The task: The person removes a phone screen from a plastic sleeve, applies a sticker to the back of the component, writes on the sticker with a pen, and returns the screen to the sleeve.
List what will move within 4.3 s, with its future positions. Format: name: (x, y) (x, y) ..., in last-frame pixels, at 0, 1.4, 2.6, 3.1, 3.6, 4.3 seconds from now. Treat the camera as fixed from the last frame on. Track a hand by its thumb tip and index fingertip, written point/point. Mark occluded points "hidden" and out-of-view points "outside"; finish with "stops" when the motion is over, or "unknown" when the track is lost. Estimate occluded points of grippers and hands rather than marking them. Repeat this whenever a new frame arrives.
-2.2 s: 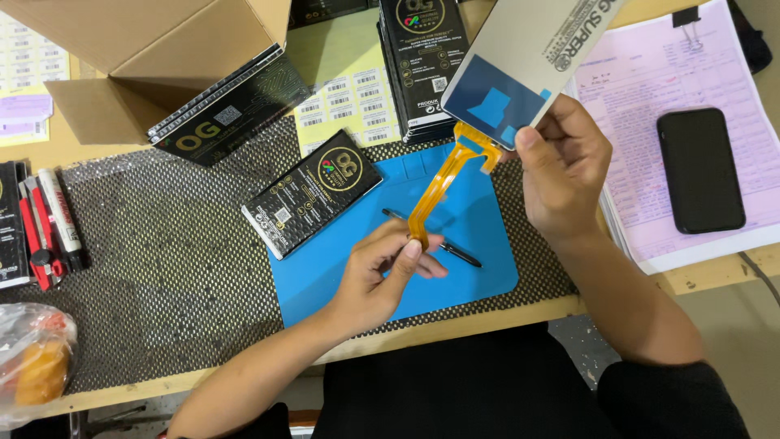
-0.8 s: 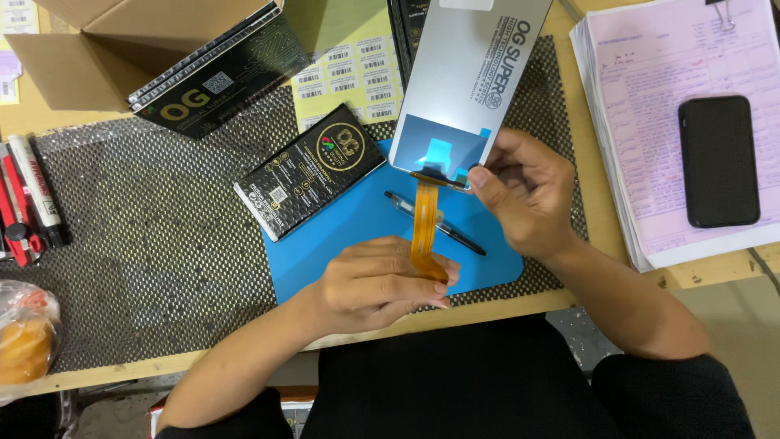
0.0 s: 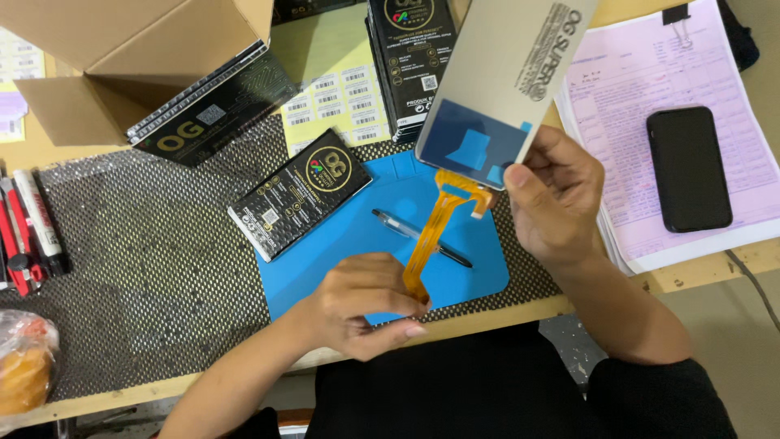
phone screen with orange flex cable: (502, 73) (366, 197) (375, 134) (417, 156) (333, 95) (393, 142)
clear printed protective film: hidden hidden (375, 134) (411, 162) (400, 208) (407, 255)
left hand: (430, 327)/(427, 321) (390, 264)/(395, 264) (315, 180)/(296, 150) (384, 218)/(380, 192) (338, 209)/(307, 176) (347, 242)/(327, 190)
right hand: (509, 166)/(502, 126) (408, 258)/(389, 241) (476, 135)/(473, 124) (426, 179)/(427, 194) (505, 192)/(504, 190) (514, 226)/(513, 221)

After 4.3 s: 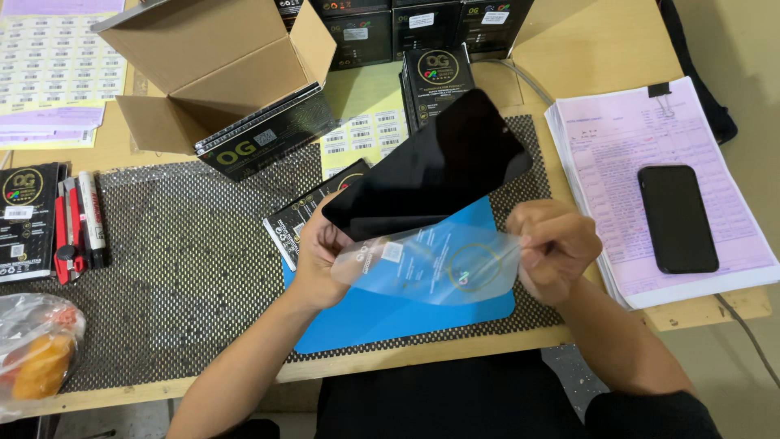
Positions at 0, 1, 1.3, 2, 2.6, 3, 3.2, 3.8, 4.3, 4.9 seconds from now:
phone screen with orange flex cable: (427, 168) (399, 144) (386, 132) (397, 139) (430, 198) (438, 238) (437, 234) (429, 237) (423, 182) (429, 174)
clear printed protective film: (429, 265) (408, 264) (411, 260) (413, 265) (433, 198) (440, 217) (439, 222) (424, 225) (437, 190) (429, 174)
left hand: (379, 248)/(368, 202) (362, 236)/(334, 181) (369, 219)/(341, 182) (384, 222)/(353, 193) (393, 237)/(394, 207) (376, 211)/(396, 209) (366, 203)/(391, 206) (359, 200)/(385, 206) (347, 207)/(371, 205) (369, 225)/(382, 197)
right hand: (523, 248)/(522, 244) (489, 280)/(489, 285) (491, 279)/(492, 281) (500, 276)/(497, 278) (517, 173)/(521, 187) (529, 178)/(532, 189) (527, 190)/(535, 198) (508, 214)/(512, 216) (522, 173)/(525, 186) (417, 282)/(389, 243)

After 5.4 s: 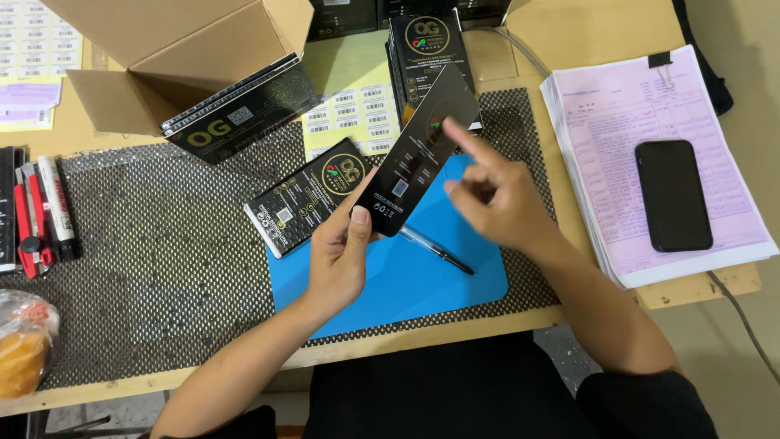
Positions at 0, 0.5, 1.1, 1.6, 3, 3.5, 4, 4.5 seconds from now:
phone screen with orange flex cable: (417, 151) (418, 166) (470, 215) (383, 149) (415, 152) (447, 130) (558, 84) (530, 94)
left hand: (358, 208)/(371, 168) (329, 205)/(353, 177) (412, 253)/(431, 250) (375, 214)/(389, 195) (422, 258)/(424, 271) (428, 254)/(432, 261) (439, 271)/(435, 225) (452, 296)/(456, 295)
right hand: (453, 190)/(448, 124) (489, 148)/(504, 108) (487, 175)/(505, 178) (430, 218)/(423, 211) (440, 228)/(421, 206) (452, 220)/(458, 212) (551, 141)/(544, 125) (531, 153)/(523, 136)

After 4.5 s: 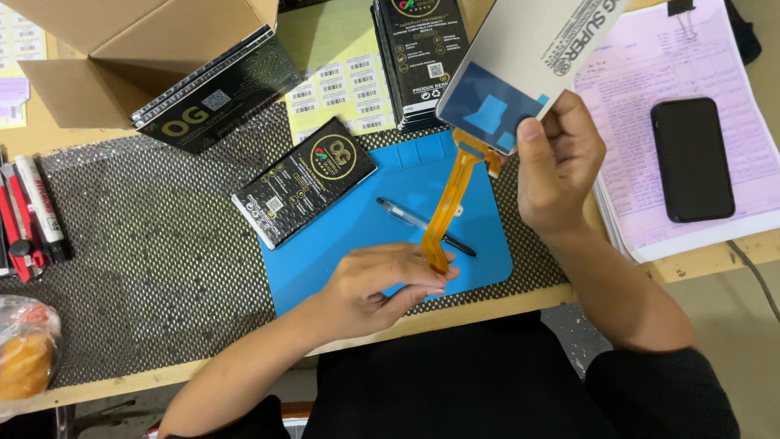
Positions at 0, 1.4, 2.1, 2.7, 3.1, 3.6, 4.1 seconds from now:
phone screen with orange flex cable: (530, 55) (271, 165) (283, 167) (298, 168) (295, 167) (302, 168) (349, 190)
small white barcode sticker: hidden hidden hidden hidden (362, 98) (360, 82) (373, 192)
left hand: (449, 287)/(453, 287) (266, 180)/(270, 166) (277, 179)/(278, 166) (292, 182)/(293, 168) (291, 179)/(287, 166) (296, 181)/(292, 166) (347, 214)/(341, 195)
right hand: (533, 123)/(524, 104) (367, 113)/(359, 103) (364, 115)/(365, 101) (360, 117)/(363, 103) (366, 112)/(360, 101) (367, 98)/(364, 96) (375, 172)/(352, 185)

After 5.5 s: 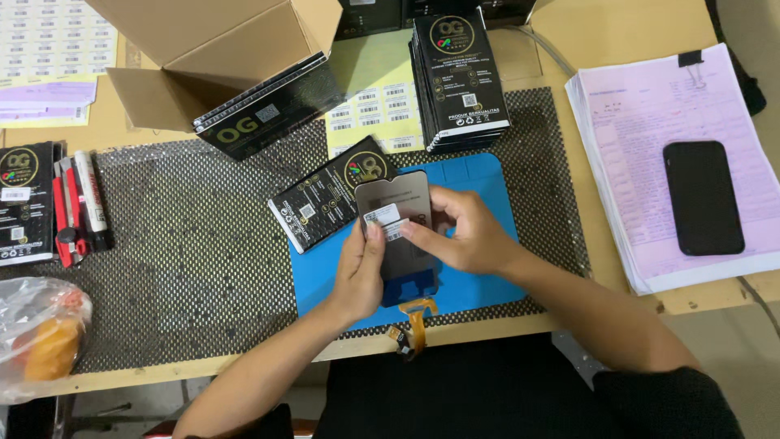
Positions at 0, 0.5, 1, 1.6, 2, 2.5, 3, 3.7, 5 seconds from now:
phone screen with orange flex cable: (399, 238) (386, 232) (392, 218) (429, 235) (430, 236) (427, 233) (428, 232) (428, 232) (482, 202)
clear and black pen: (447, 243) (447, 243) (495, 199) (492, 210) (489, 207) (483, 205) (483, 204) (485, 205) (465, 230)
small white barcode sticker: (397, 228) (387, 219) (382, 208) (419, 230) (421, 228) (418, 226) (418, 226) (418, 225) (480, 185)
left hand: (374, 218)/(405, 215) (364, 211)/(389, 205) (358, 202)/(388, 208) (415, 234)/(411, 217) (416, 233)/(410, 218) (415, 230)/(408, 218) (413, 229)/(407, 216) (413, 227)/(408, 215) (374, 217)/(330, 144)
right hand: (401, 219)/(403, 225) (441, 204)/(453, 224) (479, 221)/(488, 216) (427, 220)/(447, 216) (435, 205)/(454, 218) (430, 201)/(449, 216) (432, 199)/(451, 213) (432, 197)/(453, 213) (497, 163)/(498, 115)

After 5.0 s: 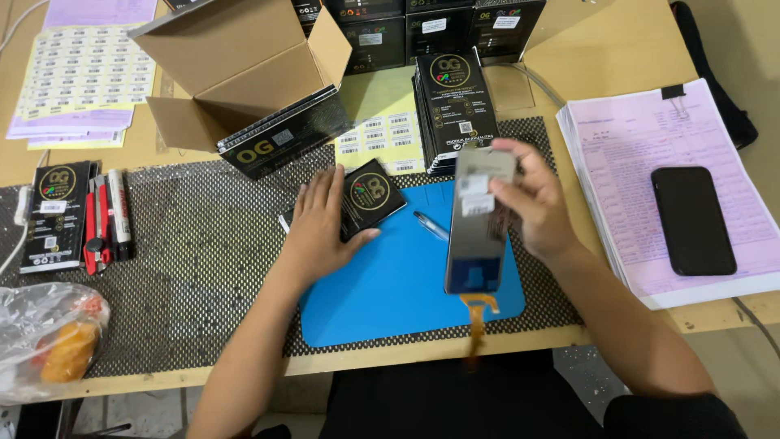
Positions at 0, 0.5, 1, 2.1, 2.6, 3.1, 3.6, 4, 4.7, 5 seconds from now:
phone screen with orange flex cable: (480, 221) (517, 148) (493, 171) hidden hidden hidden hidden hidden hidden hidden
black OG plastic sleeve: (347, 204) (389, 233) (386, 231) (303, 124) hidden hidden hidden hidden hidden hidden
small white barcode sticker: (478, 205) (540, 139) (500, 169) hidden hidden hidden hidden hidden hidden hidden
black OG plastic sleeve: (457, 101) (457, 101) (457, 101) (457, 101) (471, 100) (483, 103) (371, 205) (396, 221) (384, 232) (376, 236)
phone screen with orange flex cable: hidden hidden hidden hidden hidden hidden hidden hidden (523, 167) (482, 231)
left hand: (380, 234)/(341, 167) (419, 259)/(398, 197) (424, 253)/(397, 198) (280, 111)/(276, 113) (383, 194)/(372, 181) (373, 186)/(365, 189) (408, 251)/(361, 160) (418, 244)/(400, 179) (416, 269)/(412, 198) (446, 269)/(461, 242)
right hand: (493, 185)/(494, 142) (572, 147)/(601, 130) (540, 170)/(564, 145) (488, 197)/(493, 157) (496, 151)/(503, 138) (513, 147)/(525, 140) (419, 274)/(418, 253) (478, 224)/(448, 218) (601, 131)/(574, 137) (527, 181)/(510, 205)

